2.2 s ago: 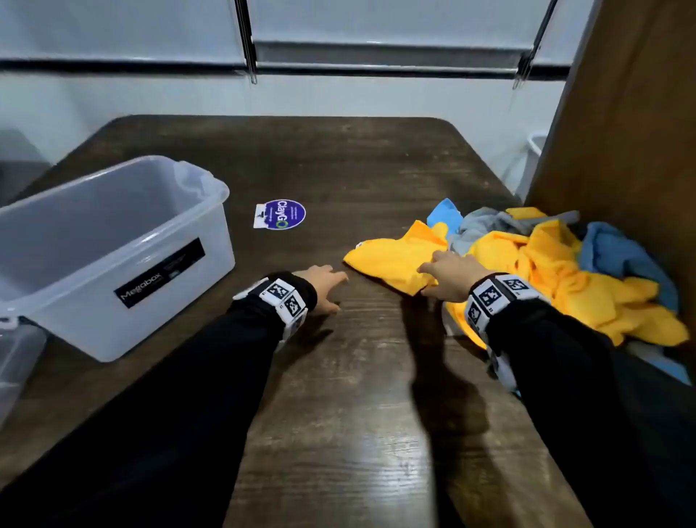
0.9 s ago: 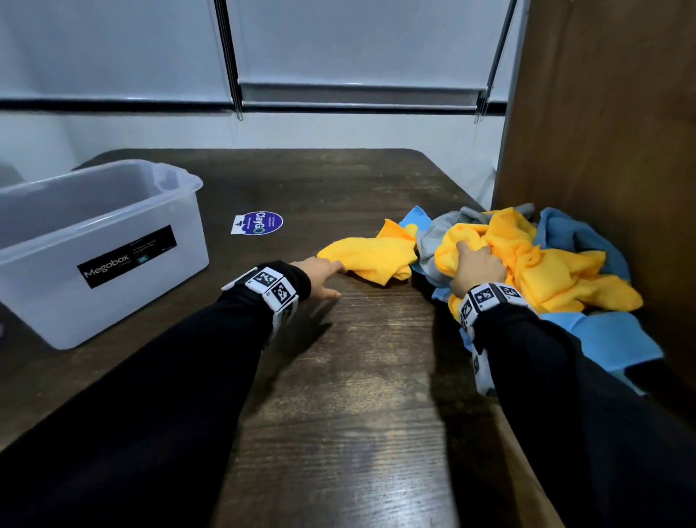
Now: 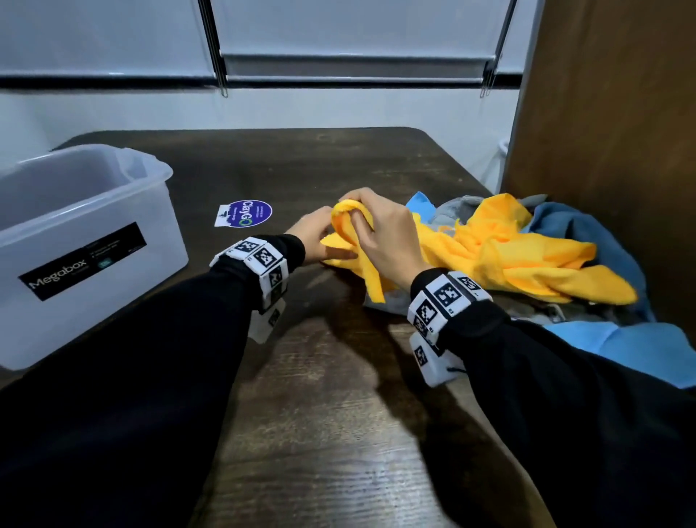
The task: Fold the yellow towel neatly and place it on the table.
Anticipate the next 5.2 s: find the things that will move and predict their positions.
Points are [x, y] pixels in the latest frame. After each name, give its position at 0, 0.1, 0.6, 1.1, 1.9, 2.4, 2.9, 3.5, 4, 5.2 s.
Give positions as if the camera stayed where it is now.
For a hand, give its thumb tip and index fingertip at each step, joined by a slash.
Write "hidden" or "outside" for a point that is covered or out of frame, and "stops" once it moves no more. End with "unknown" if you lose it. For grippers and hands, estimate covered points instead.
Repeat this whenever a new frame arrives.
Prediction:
yellow towel: [364, 245] [356, 245] [317, 257] [315, 280] [333, 182] [314, 327] [327, 324] [337, 319] [336, 319] [320, 362]
gray towel: [457, 211] [457, 211] [457, 211] [457, 211] [457, 211] [457, 211] [430, 247] [456, 228] [470, 226] [458, 254]
left hand: [356, 254]/[347, 226] [333, 236]/[332, 234] [244, 234]/[252, 244] [236, 259]/[244, 251] [127, 112]/[149, 89] [222, 284]/[213, 289] [244, 308]/[241, 295] [258, 306]/[249, 296] [258, 305]/[249, 289] [241, 363]/[225, 381]
right hand: [355, 209]/[346, 202] [344, 218]/[341, 199] [379, 268]/[377, 266] [430, 235]/[419, 245] [479, 54]/[448, 60] [396, 313]/[391, 307] [398, 252]/[380, 244] [408, 262]/[415, 247] [420, 250]/[420, 234] [427, 403]/[434, 388]

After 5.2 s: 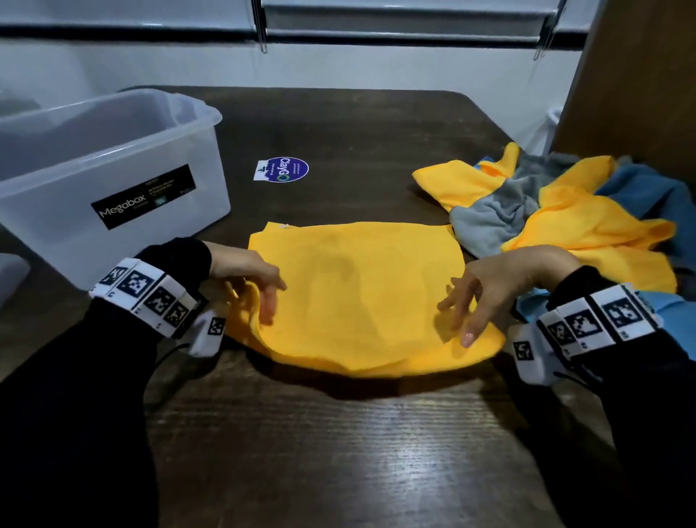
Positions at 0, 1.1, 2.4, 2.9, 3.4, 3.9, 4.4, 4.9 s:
yellow towel: [361, 296] [363, 305] [352, 297] [351, 289] [355, 283] [346, 276] [353, 269] [354, 251]
left hand: [286, 293]/[269, 312] [274, 208]/[269, 187] [282, 321]/[295, 304] [259, 288]/[250, 283] [262, 267]/[253, 267] [244, 270]/[244, 270] [246, 240]/[243, 243] [265, 210]/[254, 214]
right hand: [460, 344]/[465, 335] [438, 216]/[439, 209] [406, 368]/[400, 329] [429, 354]/[433, 341] [438, 324]/[439, 322] [433, 339]/[449, 322] [454, 248]/[465, 258] [447, 211]/[456, 220]

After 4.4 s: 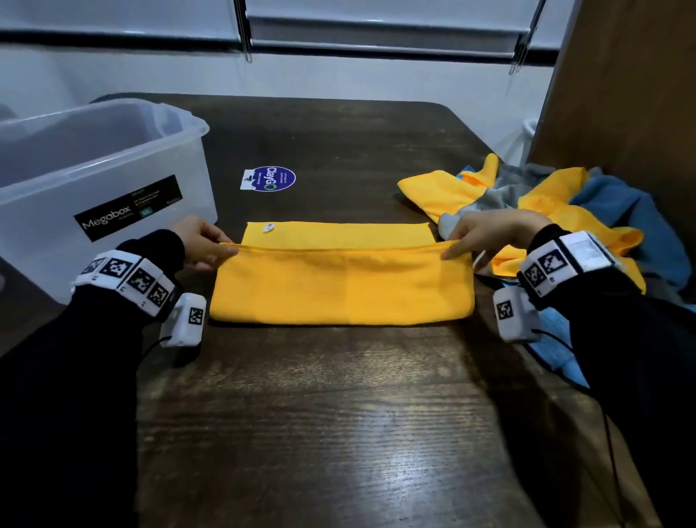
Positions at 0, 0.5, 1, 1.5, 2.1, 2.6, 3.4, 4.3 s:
yellow towel: [343, 278] [343, 259] [341, 262] [338, 262] [340, 261] [340, 259] [347, 264] [315, 258]
left hand: [235, 250]/[232, 253] [253, 220]/[242, 223] [258, 227]/[231, 223] [251, 222]/[233, 218] [259, 224]/[257, 219] [250, 211]/[242, 211] [261, 270]/[243, 273] [267, 231]/[259, 237]
right hand: [440, 256]/[451, 265] [432, 219]/[441, 229] [429, 229]/[436, 233] [434, 220]/[439, 220] [426, 220]/[412, 216] [432, 225]/[439, 234] [434, 264]/[444, 260] [332, 251]/[346, 230]

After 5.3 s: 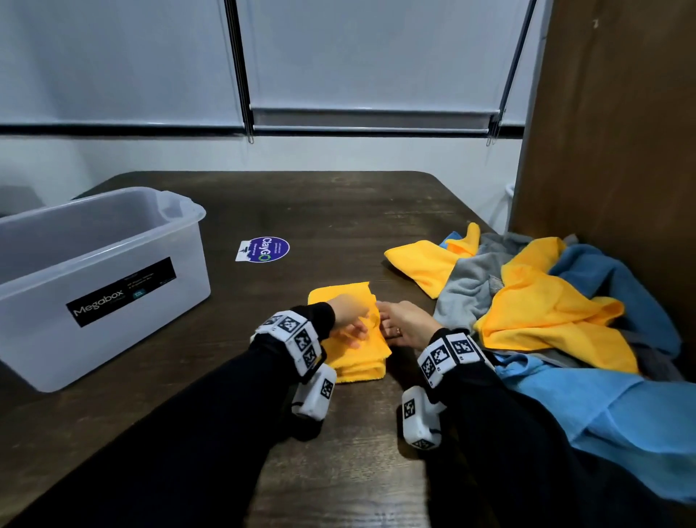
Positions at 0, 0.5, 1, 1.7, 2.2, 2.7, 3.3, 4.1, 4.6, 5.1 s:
yellow towel: [350, 332] [348, 333] [348, 337] [350, 336] [349, 336] [345, 335] [319, 293] [270, 262] [261, 269] [257, 271]
left hand: [369, 313]/[368, 322] [353, 364]/[338, 304] [348, 375]/[333, 306] [341, 385]/[331, 306] [356, 347]/[353, 317] [320, 357]/[305, 323] [302, 300]/[303, 267] [246, 283]/[245, 273] [234, 290]/[234, 272] [250, 297]/[240, 282]
right hand: [374, 305]/[376, 318] [385, 323]/[381, 290] [368, 326]/[380, 306] [361, 293]/[370, 282] [369, 305]/[370, 304] [379, 355]/[385, 350] [337, 290]/[330, 275] [285, 272]/[287, 253] [275, 288]/[277, 276] [364, 269]/[367, 271]

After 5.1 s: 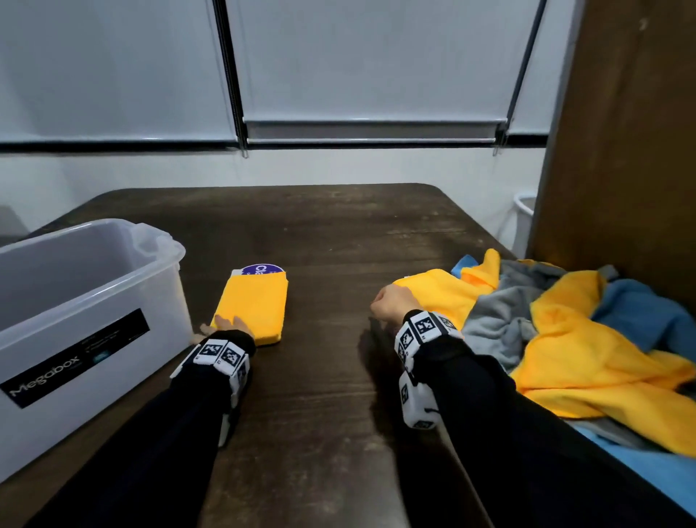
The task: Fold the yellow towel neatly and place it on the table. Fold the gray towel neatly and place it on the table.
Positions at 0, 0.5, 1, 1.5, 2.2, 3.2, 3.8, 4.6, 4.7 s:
gray towel: [502, 321] [502, 334] [486, 339] [433, 434] [467, 371] [369, 405] [362, 405] [325, 400] [317, 403]
gray towel: hidden hidden hidden [562, 316] [562, 316] [531, 416] [545, 373] [598, 409] [598, 409]
left hand: [244, 340]/[234, 321] [407, 356]/[397, 332] [398, 349]/[408, 363] [414, 395]/[395, 406] [388, 320]/[397, 329] [363, 391]/[363, 395] [348, 410]/[355, 386] [265, 342]/[266, 343] [245, 347]/[245, 359]
right hand: [375, 309]/[378, 309] [485, 363]/[497, 334] [477, 338]/[457, 330] [445, 360]/[421, 358] [534, 385]/[561, 345] [412, 441]/[408, 393] [476, 387]/[494, 364] [373, 403]/[394, 367] [366, 435]/[370, 377]

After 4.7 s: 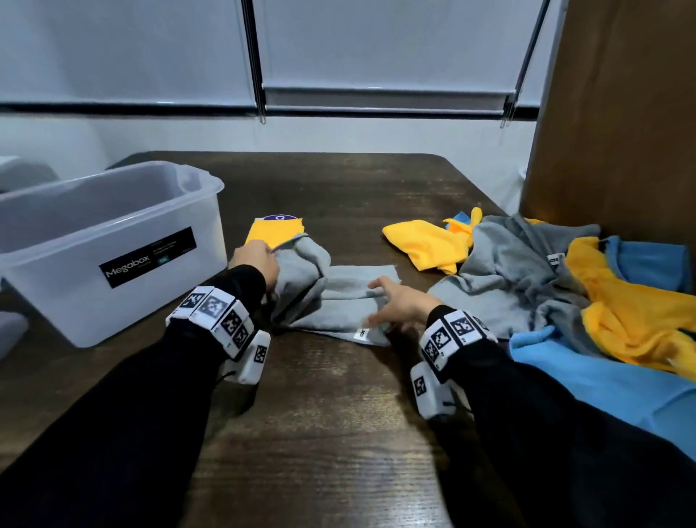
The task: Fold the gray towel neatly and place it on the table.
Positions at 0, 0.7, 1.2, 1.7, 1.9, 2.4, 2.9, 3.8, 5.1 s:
gray towel: [326, 294] [331, 209] [332, 291] [345, 358] [343, 364] [339, 366] [346, 347] [342, 331] [336, 320]
left hand: [271, 256]/[270, 267] [213, 168]/[240, 150] [230, 307]/[226, 314] [284, 333]/[283, 325] [269, 354]/[250, 350] [279, 315]/[280, 298] [268, 318]/[247, 325] [255, 240]/[250, 245] [209, 335]/[216, 350]
right hand: [363, 324]/[368, 290] [431, 146]/[432, 132] [458, 303]/[451, 309] [414, 306]/[408, 303] [414, 321]/[426, 322] [440, 342]/[463, 340] [417, 267]/[417, 264] [421, 245]/[428, 247] [450, 348]/[447, 349]

